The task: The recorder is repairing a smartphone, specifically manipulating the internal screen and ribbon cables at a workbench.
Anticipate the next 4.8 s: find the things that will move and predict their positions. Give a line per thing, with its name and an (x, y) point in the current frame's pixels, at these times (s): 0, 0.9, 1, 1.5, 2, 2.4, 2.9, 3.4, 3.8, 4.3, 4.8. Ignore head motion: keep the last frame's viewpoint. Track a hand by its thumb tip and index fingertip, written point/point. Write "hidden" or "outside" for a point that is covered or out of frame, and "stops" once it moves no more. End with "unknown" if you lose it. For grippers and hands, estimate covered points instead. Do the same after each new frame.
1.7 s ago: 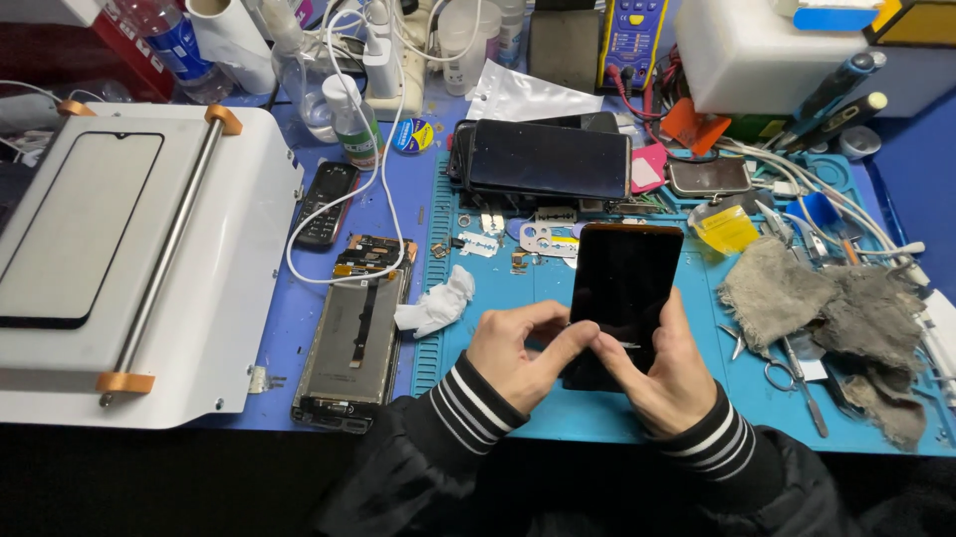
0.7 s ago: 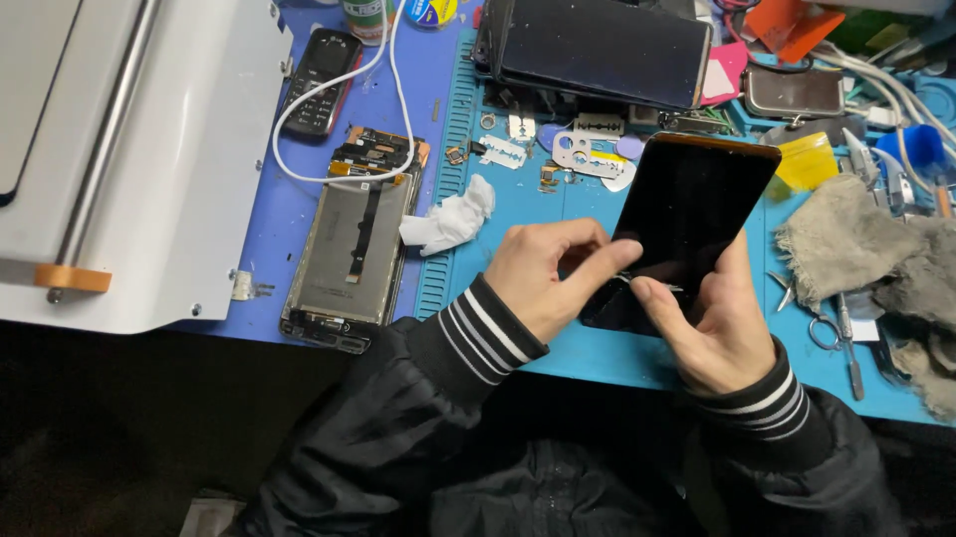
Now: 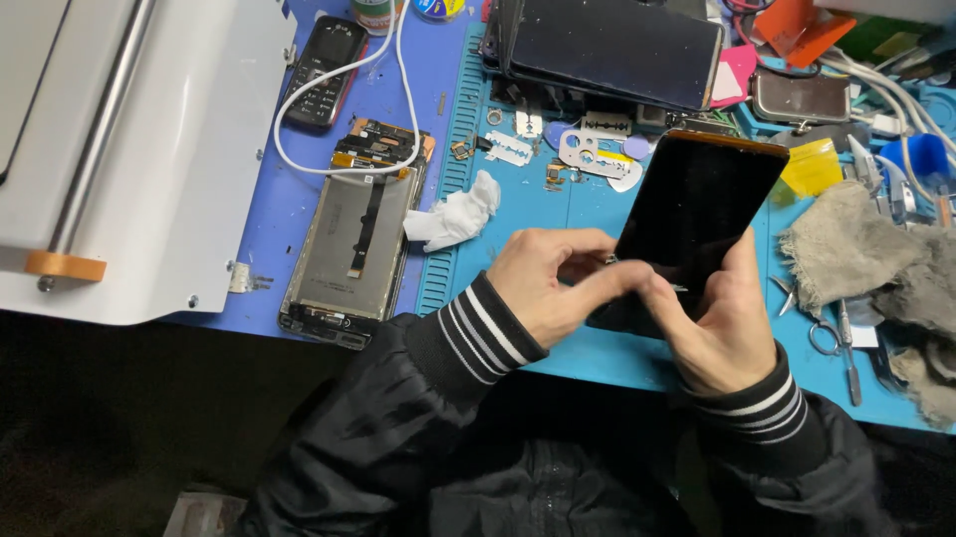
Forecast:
left hand: (645, 274)/(623, 276) (624, 241)/(590, 292) (625, 250)/(600, 286) (638, 303)/(635, 281) (612, 265)/(623, 284) (621, 240)/(605, 292) (620, 276)/(649, 278) (632, 258)/(595, 291) (636, 299)/(613, 295) (626, 270)/(618, 289) (643, 257)/(615, 294)
right hand: (646, 270)/(687, 208) (630, 275)/(683, 206) (633, 277)/(685, 206) (634, 258)/(693, 205) (632, 287)/(674, 215) (635, 267)/(697, 217) (648, 269)/(698, 195) (640, 284)/(689, 224) (645, 262)/(696, 209) (638, 297)/(677, 220) (645, 281)/(679, 225)

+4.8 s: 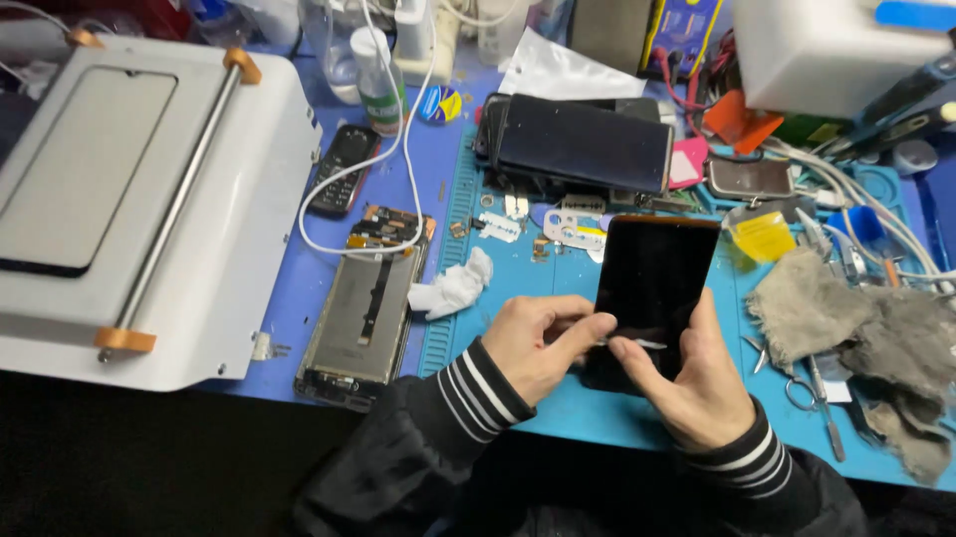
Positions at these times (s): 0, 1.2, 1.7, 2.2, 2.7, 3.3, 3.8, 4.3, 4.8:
left hand: (611, 318)/(592, 352) (616, 334)/(628, 330) (631, 327)/(608, 341) (617, 355)/(628, 334) (621, 339)/(621, 330) (604, 313)/(605, 330) (606, 346)/(605, 342) (620, 341)/(607, 346) (627, 341)/(575, 356)
right hand: (620, 339)/(644, 289) (639, 322)/(649, 274) (633, 341)/(652, 281) (634, 330)/(655, 274) (627, 355)/(643, 277) (635, 350)/(653, 272) (630, 333)/(651, 267) (638, 363)/(650, 271) (641, 345)/(654, 267)

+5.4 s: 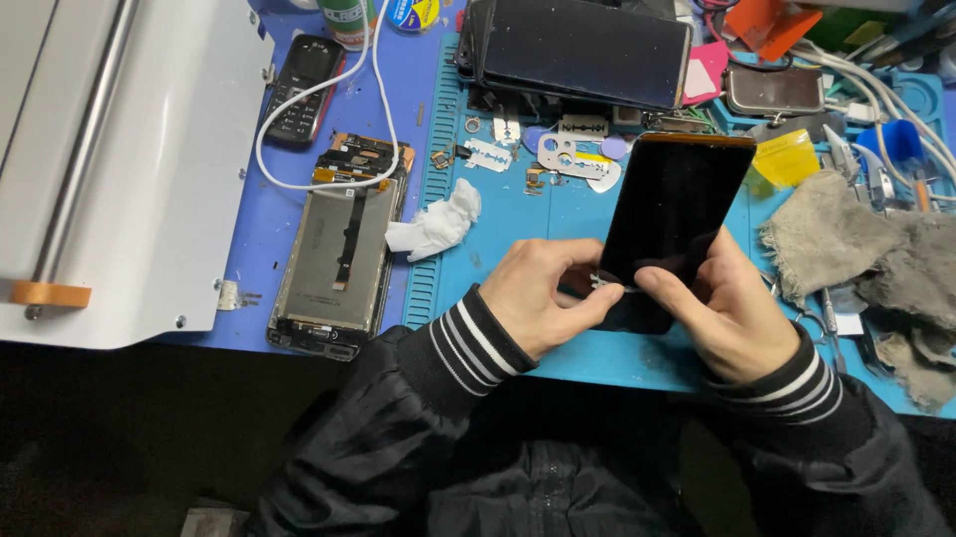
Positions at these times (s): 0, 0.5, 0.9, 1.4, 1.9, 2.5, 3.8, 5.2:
black smartphone screen with orange edge: (671, 227) (673, 229) (667, 225) (682, 243) (669, 232) (676, 237) (675, 242) (684, 229)
left hand: (618, 290)/(619, 285) (628, 270)/(593, 289) (621, 272)/(600, 288) (642, 279)/(606, 297) (636, 278)/(619, 289) (636, 279)/(607, 290) stops
right hand: (647, 275)/(654, 226) (655, 294)/(654, 210) (698, 268)/(686, 223) (670, 294)/(662, 230) (672, 272)/(664, 265) (705, 275)/(655, 262) (660, 298)/(650, 267) (669, 292)/(659, 278)

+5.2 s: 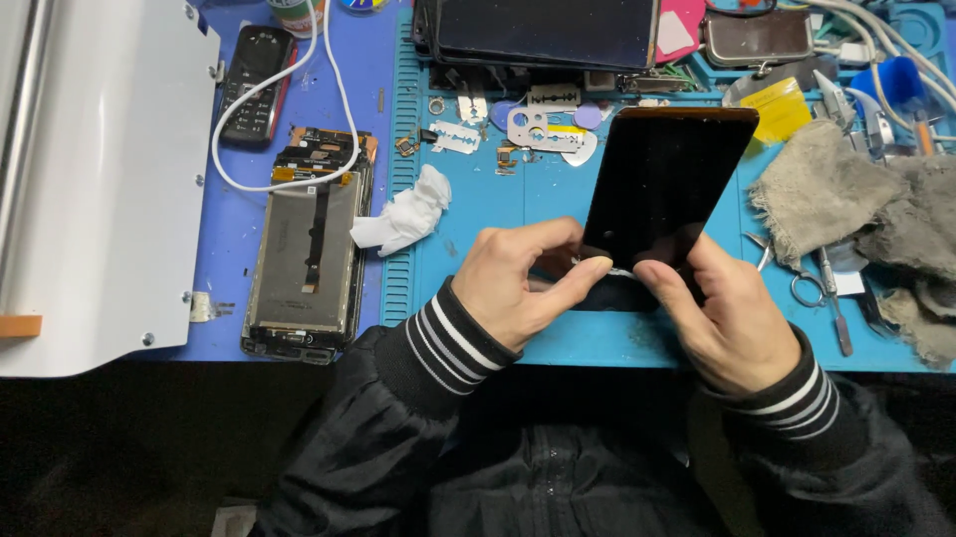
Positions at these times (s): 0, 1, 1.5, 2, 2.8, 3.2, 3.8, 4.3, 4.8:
right hand: (650, 269)/(640, 255) (666, 279)/(656, 274) (673, 269)/(672, 264) (681, 257)/(681, 268) (674, 267)/(681, 273) (688, 272)/(683, 266) (682, 287)/(683, 257) (663, 277)/(663, 269) (674, 265)/(678, 277)

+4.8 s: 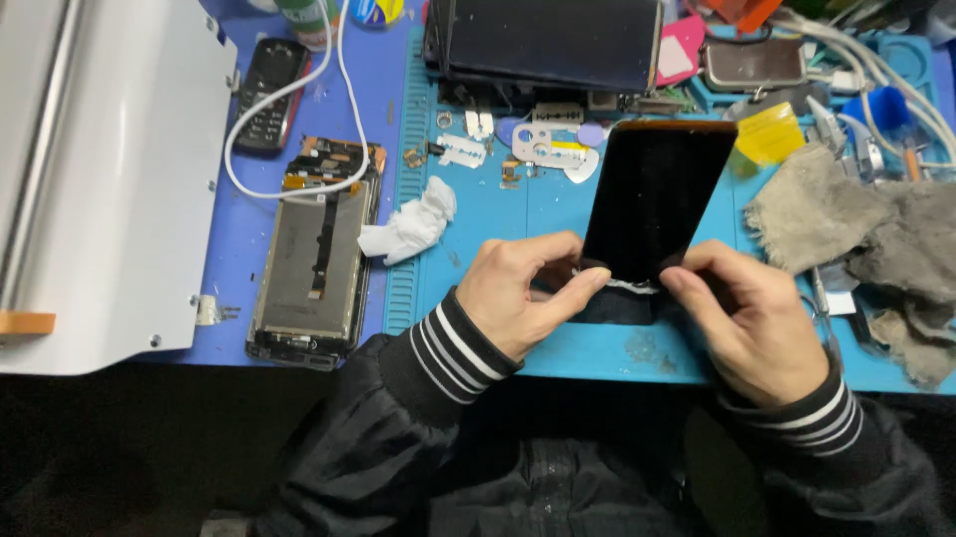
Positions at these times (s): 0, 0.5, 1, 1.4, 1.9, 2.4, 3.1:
right hand: (672, 277)/(675, 289) (669, 286)/(674, 290) (718, 281)/(723, 233) (800, 332)/(814, 372) (806, 332)/(819, 379) (768, 277)/(843, 349) (787, 307)/(782, 392)

